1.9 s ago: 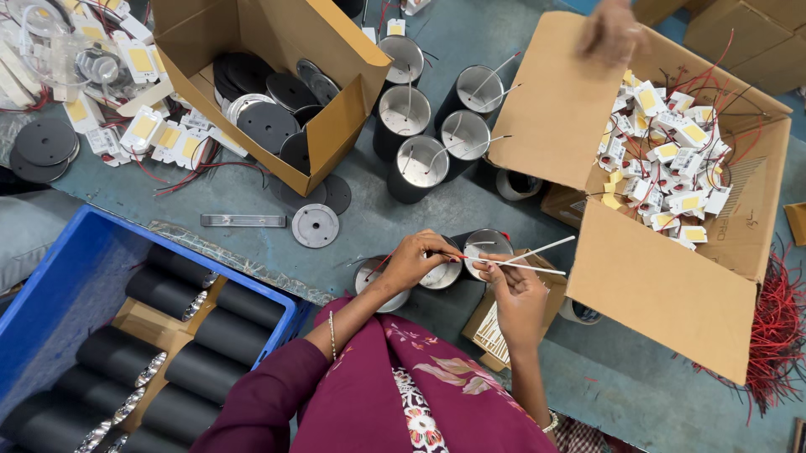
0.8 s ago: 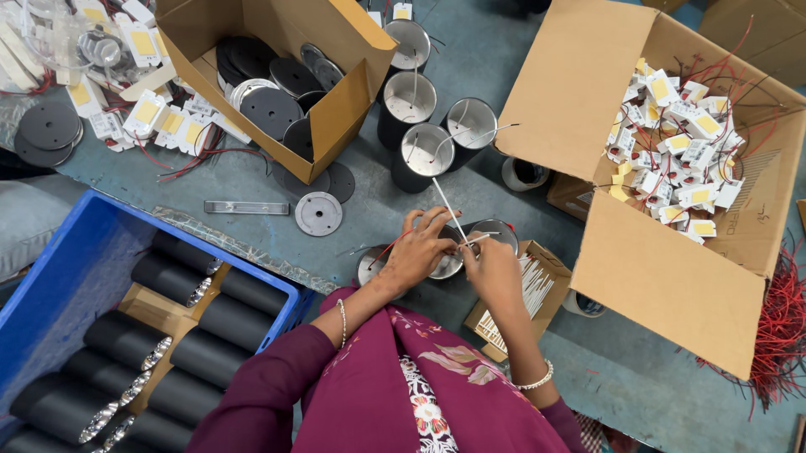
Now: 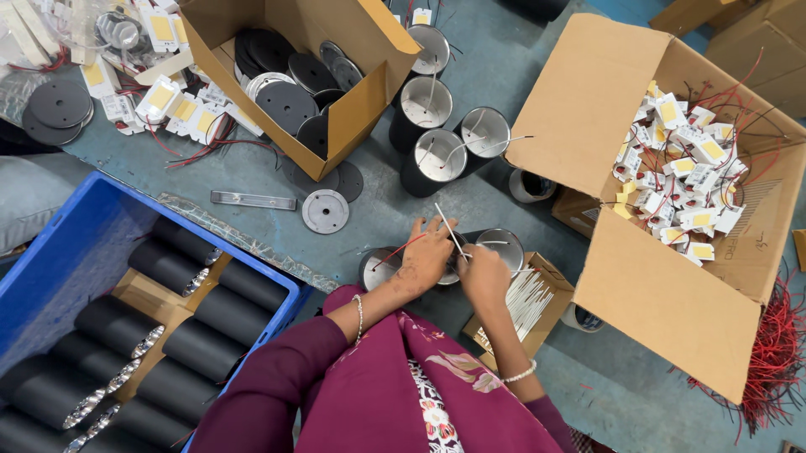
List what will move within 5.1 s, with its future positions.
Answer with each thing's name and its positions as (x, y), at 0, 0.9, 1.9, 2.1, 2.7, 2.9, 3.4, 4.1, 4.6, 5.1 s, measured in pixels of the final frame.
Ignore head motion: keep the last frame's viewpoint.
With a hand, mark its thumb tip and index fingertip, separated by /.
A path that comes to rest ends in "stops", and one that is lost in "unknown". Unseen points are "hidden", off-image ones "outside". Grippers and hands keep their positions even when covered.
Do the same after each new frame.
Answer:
thin white wire sleeve: (479, 245) (465, 254) stops
thin white wire sleeve: (451, 232) (552, 234) (526, 277) (523, 276) (522, 277) (526, 279) (526, 276) (515, 273) (469, 263) hidden
left hand: (447, 254)/(448, 249) (444, 291)/(455, 278) (441, 263)/(448, 256) (441, 263)/(448, 256) (440, 262)/(448, 256) (440, 261)/(447, 256) (440, 261)/(447, 256) (439, 262)/(447, 256) (428, 263)/(422, 263) (414, 254)/(401, 222)
right hand: (460, 258)/(462, 251) (539, 250)/(505, 261) (481, 271)/(479, 262) (478, 271)/(475, 262) (476, 271)/(474, 263) (480, 270)/(479, 263) (477, 266)/(476, 264) (470, 266)/(468, 262) (447, 266)/(446, 259) (437, 261)/(434, 257)

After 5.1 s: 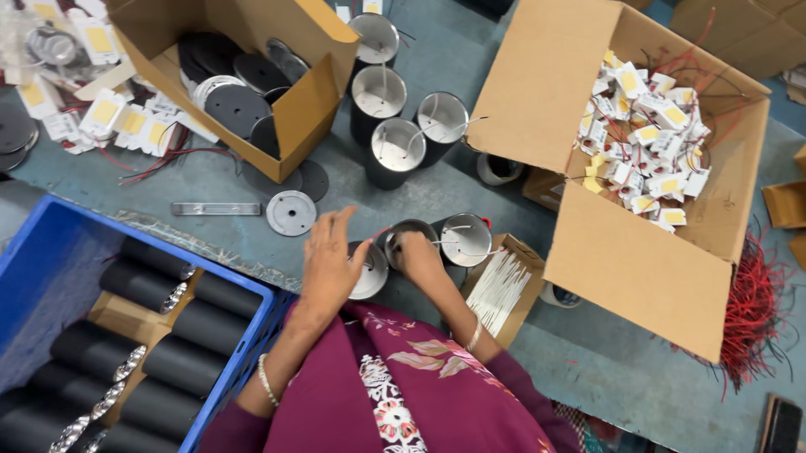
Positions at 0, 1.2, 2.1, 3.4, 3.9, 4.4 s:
thin white wire sleeve: hidden hidden (493, 285) (396, 257) (366, 262) (356, 257)
thin white wire sleeve: hidden hidden (498, 280) (401, 252) (368, 255) (346, 239)
left hand: (368, 243)/(352, 212) (365, 270)/(366, 262) (360, 271)/(363, 261) (344, 269)/(352, 267) (335, 272)/(339, 264) (334, 270)/(345, 268)
right hand: (401, 249)/(398, 246) (486, 298)/(485, 305) (483, 306)/(479, 297) (370, 271)/(366, 260) (350, 265)/(349, 255) (342, 267)/(346, 262)

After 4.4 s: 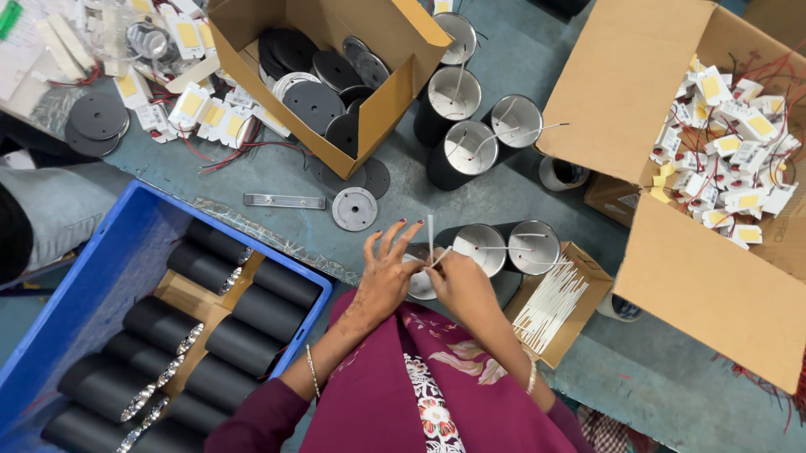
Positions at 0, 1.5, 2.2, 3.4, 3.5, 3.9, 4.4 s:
thin white wire sleeve: (431, 239) hidden (508, 265) (500, 272) (500, 272) (479, 268) (443, 263)
left hand: (413, 268)/(423, 266) (409, 278)/(415, 260) (436, 244)/(443, 236) (451, 269)/(463, 261) (450, 268)/(460, 261) (438, 269)/(442, 263) (431, 264)/(430, 260)
right hand: (427, 266)/(430, 262) (416, 277)/(416, 270) (469, 272)/(473, 256) (475, 272)/(469, 261) (473, 272)/(467, 260) (461, 271)/(461, 262) (438, 266)/(439, 258)

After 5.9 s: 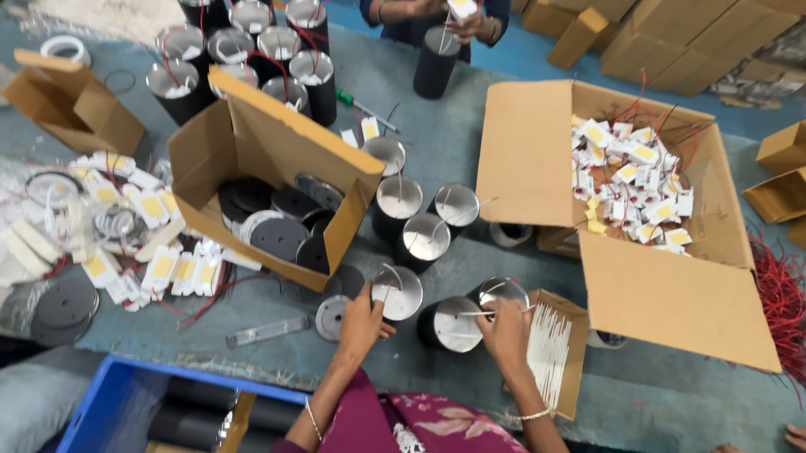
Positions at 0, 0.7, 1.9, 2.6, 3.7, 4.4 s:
black cylindrical lamp housing: (395, 293) (396, 280) (405, 255) (396, 239) stops
black cylindrical lamp housing: (452, 325) (467, 286) (462, 259) (448, 243) stops
black cylindrical lamp housing: (500, 299) (484, 242) (468, 207) stops
black cylindrical lamp housing: (195, 400) (195, 400) (195, 400) (195, 400) (184, 438) outside
black cylindrical lamp housing: (198, 391) (198, 391) (198, 391) (198, 391) (198, 391) (193, 415)
thin white wire sleeve: (475, 313) (479, 271) (484, 254) hidden hidden hidden
thin white wire sleeve: (392, 276) (394, 262) (406, 242) hidden hidden hidden
left hand: (379, 299)/(378, 281) (382, 290)/(375, 269) (425, 275)/(376, 251) outside (163, 425)/(124, 419) (185, 431)/(175, 423)
right hand: (478, 314)/(485, 307) (481, 274)/(480, 258) (452, 289)/(487, 242) (408, 344)/(403, 326) (396, 368)/(393, 366) (383, 382)/(381, 378)

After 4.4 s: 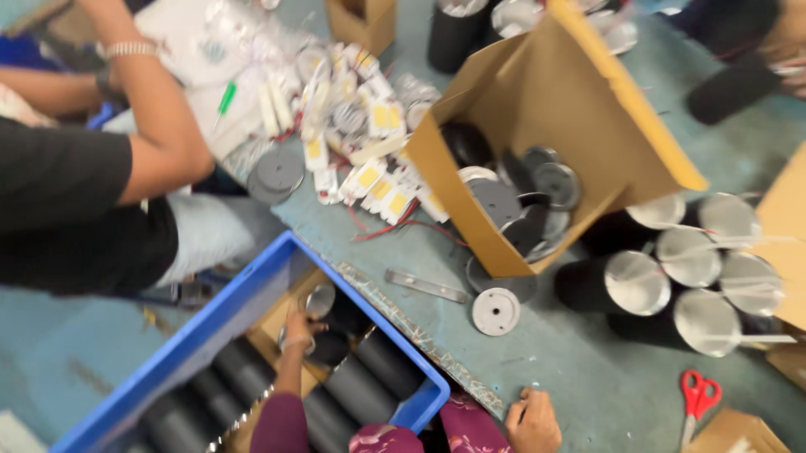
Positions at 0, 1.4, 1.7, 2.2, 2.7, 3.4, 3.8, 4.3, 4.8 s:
black cylindrical lamp housing: (315, 345) (581, 335) (609, 332) (623, 333) stops
black cylindrical lamp housing: (338, 308) (639, 370) (673, 367) (700, 368) stops
black cylindrical lamp housing: (180, 425) (180, 425) (180, 425) (180, 425) (232, 420) (324, 334) (318, 329) (321, 328) (326, 325)
black cylindrical lamp housing: (246, 370) (246, 370) (246, 370) (246, 370) (246, 370) (246, 370) (246, 370) (293, 354) (308, 363)
left hand: (332, 320)/(327, 308) (630, 380)/(628, 384) (652, 398)/(663, 377) (281, 380)/(250, 384) (262, 401)/(201, 442) (343, 328)/(301, 339) (335, 322)/(289, 340) (312, 335)/(276, 319) (309, 338)/(296, 307)
right hand: (524, 400)/(523, 394) outside/(614, 450) outside (649, 432)/(618, 432) (669, 434)/(631, 431) (678, 433)/(640, 430) (680, 432)/(637, 429) (675, 430)/(635, 436) (686, 439)/(648, 438)

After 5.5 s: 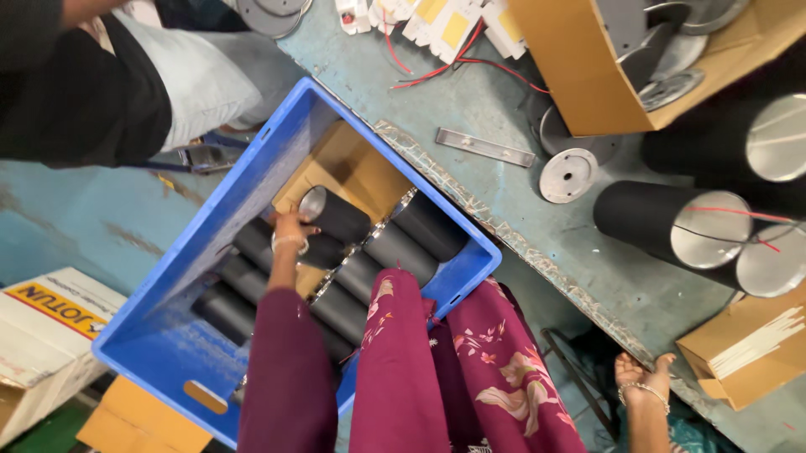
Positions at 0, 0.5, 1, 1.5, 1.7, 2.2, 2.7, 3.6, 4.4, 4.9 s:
black cylindrical lamp housing: (334, 215) (332, 228) (722, 401) (780, 389) (795, 376) stops
black cylindrical lamp housing: (309, 248) (273, 266) (662, 349) (704, 337) (724, 350) stops
thin white wire sleeve: hidden hidden hidden hidden hidden hidden (793, 381) outside (753, 337) (750, 342)
thin white wire sleeve: hidden hidden hidden hidden hidden hidden (803, 388) outside outside outside
left hand: (325, 229)/(308, 203) (306, 263)/(309, 254) (666, 395)/(680, 399) (721, 382)/(730, 382) (749, 399)/(775, 379) (722, 361)/(749, 331) (748, 369)/(753, 355) (789, 342)/(780, 344) (744, 357)/(751, 354) (735, 353)/(748, 350)
right hand: (683, 340)/(648, 331) (661, 342)/(621, 333) (670, 422)/(723, 369) (706, 382)/(768, 343) (749, 369)/(744, 346) (711, 346)/(705, 354) (758, 397)/(744, 388) outside outside/(801, 375) (805, 392)/(796, 375)

